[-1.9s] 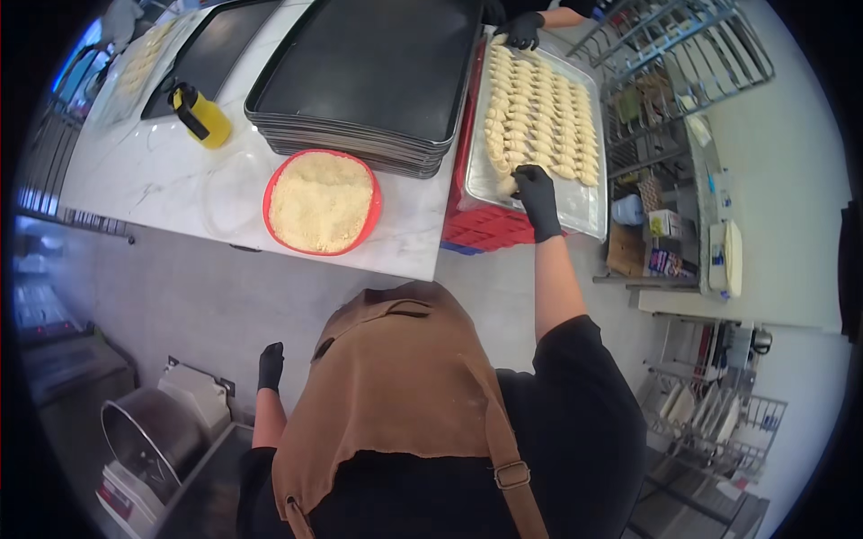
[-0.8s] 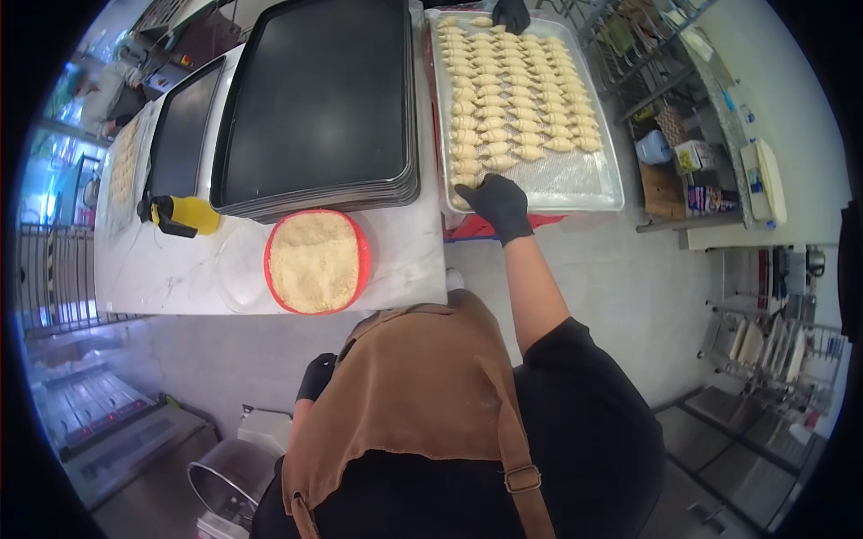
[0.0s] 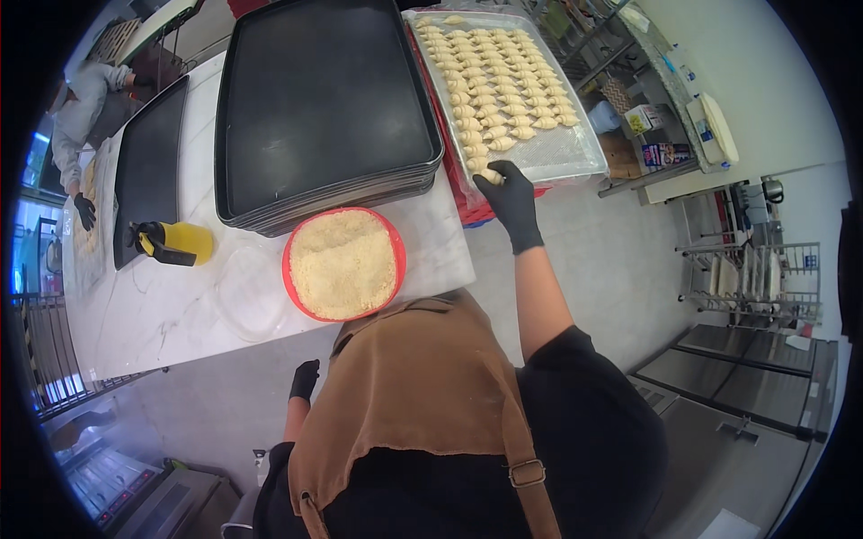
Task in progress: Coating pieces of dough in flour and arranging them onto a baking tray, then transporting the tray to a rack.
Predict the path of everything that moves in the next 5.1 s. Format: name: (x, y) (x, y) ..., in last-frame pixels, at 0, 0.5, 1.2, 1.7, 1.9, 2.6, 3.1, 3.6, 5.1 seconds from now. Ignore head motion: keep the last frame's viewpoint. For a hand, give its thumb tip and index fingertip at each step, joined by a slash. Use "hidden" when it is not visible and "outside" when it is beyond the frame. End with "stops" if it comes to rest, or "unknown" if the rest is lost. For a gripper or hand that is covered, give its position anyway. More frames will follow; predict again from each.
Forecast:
rolled croissant dough piece: (491, 175) (397, 234) (372, 274) (354, 279) (353, 280) (342, 262) (338, 260) (334, 259) (330, 276)
left hand: (311, 366)/(316, 362) (366, 293)/(336, 241) (389, 291)/(377, 255) (370, 296)/(355, 263) (366, 300)/(351, 264) (251, 295)/(257, 278) (274, 306)/(275, 291) (289, 298)/(280, 282) (340, 284)/(319, 268)
right hand: (477, 179)/(493, 170) (403, 235)/(390, 229) (381, 259)/(366, 269) (383, 264)/(357, 278) (376, 270)/(355, 283) (343, 276)/(329, 252) (358, 295)/(334, 260) (337, 271)/(324, 258) (347, 289)/(323, 245)

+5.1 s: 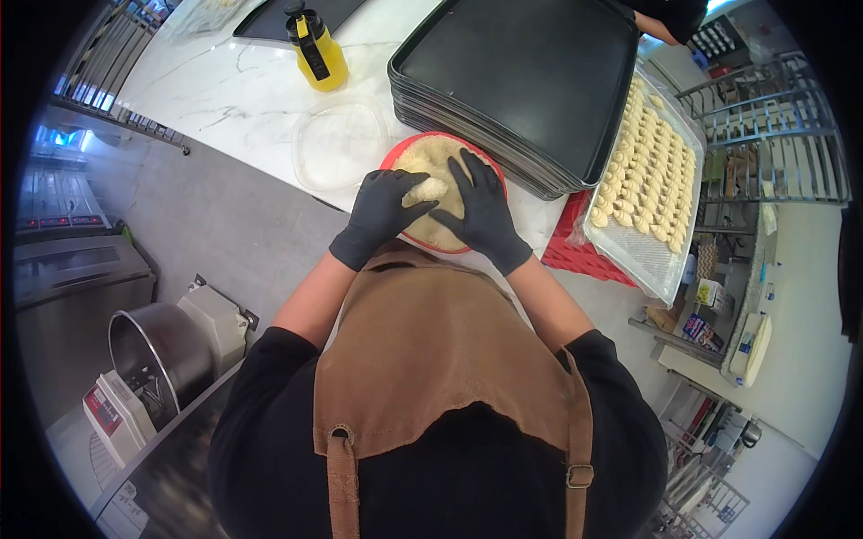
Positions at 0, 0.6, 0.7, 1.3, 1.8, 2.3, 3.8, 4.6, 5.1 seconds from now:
rolled croissant dough piece: (427, 190) (422, 186) (427, 188) (432, 187) (444, 99) (439, 63) stops
rolled croissant dough piece: (599, 218) (599, 218) (599, 218) (599, 218) (599, 218) hidden (599, 217) (598, 220) (614, 243)
left hand: (430, 203)/(425, 177) (433, 204)/(425, 178) (432, 203)/(427, 178) (431, 204)/(429, 166) (409, 182)/(408, 147) (391, 195)/(393, 180) (399, 171)/(404, 158) (425, 190)/(433, 179) (451, 200)/(458, 188)
right hand: (431, 212)/(447, 163) (424, 227)/(439, 162) (422, 223)/(436, 162) (434, 208)/(437, 174) (450, 111)/(450, 87) (441, 69)/(440, 54) (599, 222)/(605, 212) (589, 226)/(596, 213) (604, 237)/(616, 235)

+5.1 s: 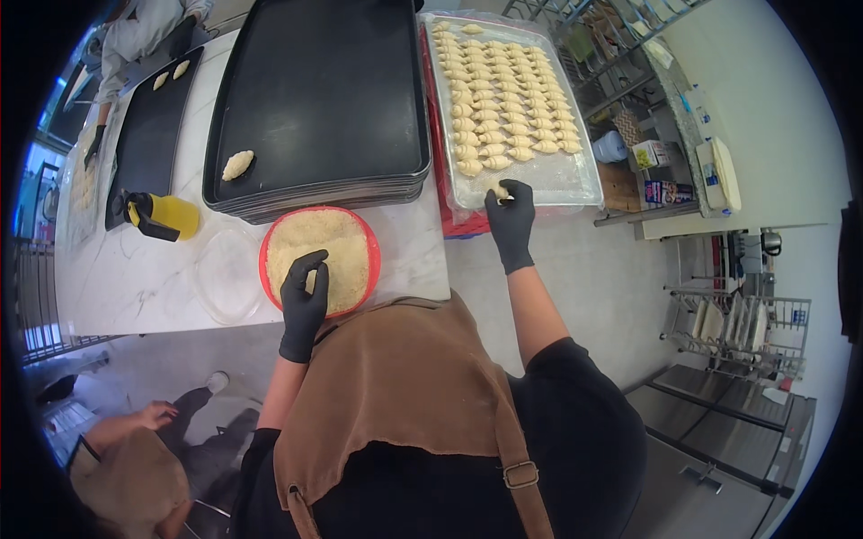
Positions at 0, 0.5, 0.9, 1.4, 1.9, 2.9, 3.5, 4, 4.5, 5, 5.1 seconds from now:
rolled croissant dough piece: (500, 193) (442, 236) (436, 240) (407, 240) (381, 252) (321, 290) (315, 282) (312, 254) (312, 264) (313, 275) (313, 277)
left hand: (324, 269)/(323, 255) (438, 256)/(438, 212) (434, 258)/(437, 222) (415, 253)/(411, 227) (373, 249)/(384, 247) (360, 291)/(350, 255) (323, 283)/(327, 259) (246, 273)/(244, 255) (255, 288)/(252, 273) (270, 283)/(267, 270) (270, 283)/(267, 269)
right hand: (489, 193)/(500, 183) (450, 241)/(452, 210) (440, 246)/(441, 221) (427, 249)/(425, 218) (390, 261)/(382, 235) (356, 262)/(345, 273) (356, 249)/(335, 263) (329, 258)/(321, 235) (332, 294)/(314, 253) (328, 286)/(315, 261) (329, 276)/(318, 257)

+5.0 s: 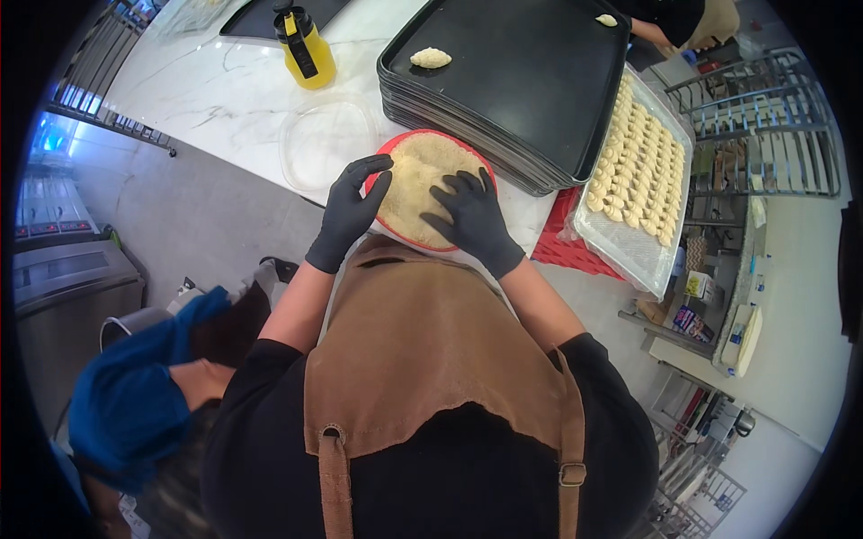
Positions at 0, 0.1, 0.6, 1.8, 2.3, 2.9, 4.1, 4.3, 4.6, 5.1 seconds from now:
rolled croissant dough piece: (452, 198) (451, 200) (452, 180) (427, 189) (424, 187) (439, 198) (446, 170) (451, 186) (458, 183) (453, 175)
left hand: (384, 177)/(389, 164) (385, 177)/(390, 163) (398, 186)/(404, 162) (431, 203)/(426, 178) (427, 205)/(420, 179) (430, 211)/(443, 178) (417, 177)/(422, 151) (439, 207)/(451, 164) (450, 208)/(452, 149) (445, 201)/(434, 142)
right hand: (431, 216)/(436, 187) (436, 208)/(439, 186) (459, 178)/(455, 176) (423, 213)/(441, 164) (432, 216)/(450, 164) (455, 185)/(440, 187) (448, 173)/(450, 166) (458, 171)/(448, 172) (464, 167)/(449, 170) (464, 162)/(449, 169)

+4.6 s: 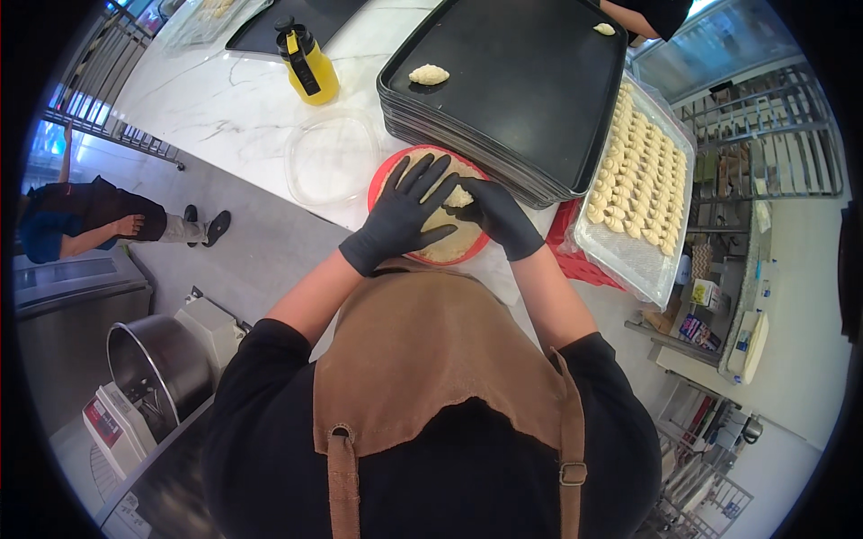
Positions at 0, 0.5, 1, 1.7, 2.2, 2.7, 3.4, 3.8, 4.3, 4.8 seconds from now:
rolled croissant dough piece: (457, 197) (452, 189) (433, 191) (430, 202) (435, 199) (482, 96) (471, 96) stops
left hand: (449, 222)/(449, 164) (444, 215)/(431, 157) (438, 209)/(431, 187) (430, 215)/(428, 190) (427, 215)/(431, 181) (417, 210)/(413, 208) (407, 219)/(408, 210) (392, 206)/(396, 202) (420, 199)/(428, 186) (435, 208)/(443, 194)
right hand: (463, 181)/(448, 184) (462, 177)/(448, 183) (448, 204)/(452, 177) (443, 223)/(443, 182) (439, 214)/(440, 186) (483, 107)/(484, 87) (476, 105)/(476, 90) (444, 166)/(447, 161) (612, 221)/(617, 216) (579, 217)/(595, 209)

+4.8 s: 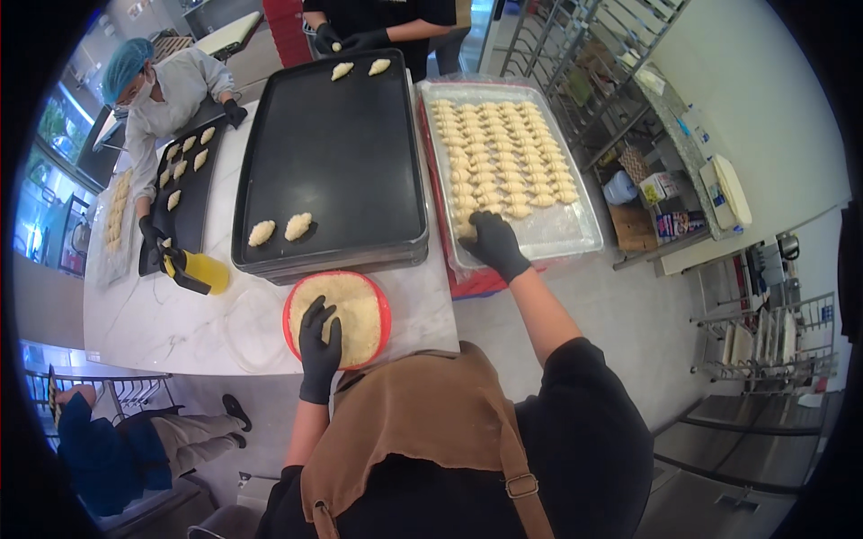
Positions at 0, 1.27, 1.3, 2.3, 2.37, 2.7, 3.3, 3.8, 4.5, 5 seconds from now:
rolled croissant dough piece: (465, 229) (464, 226) (464, 227) (481, 223) (486, 223) (407, 261) (339, 315) (333, 309) (340, 315) (345, 319)
left hand: (335, 324)/(333, 310) (343, 329)/(341, 315) (343, 329)/(342, 315) (353, 326)/(352, 312) (356, 325)/(354, 309) (384, 302)/(367, 257) (359, 324)/(340, 297) (303, 335)/(279, 306) (329, 397)/(318, 388) (362, 399)/(350, 395)
right hand: (463, 239)/(471, 223) (459, 236)/(473, 219) (459, 236)/(473, 219) (471, 230)/(488, 222) (473, 232)/(490, 220) (411, 276)/(414, 240) (353, 320)/(347, 309) (335, 304)/(335, 304) (361, 348)/(333, 319) (356, 340)/(336, 324)

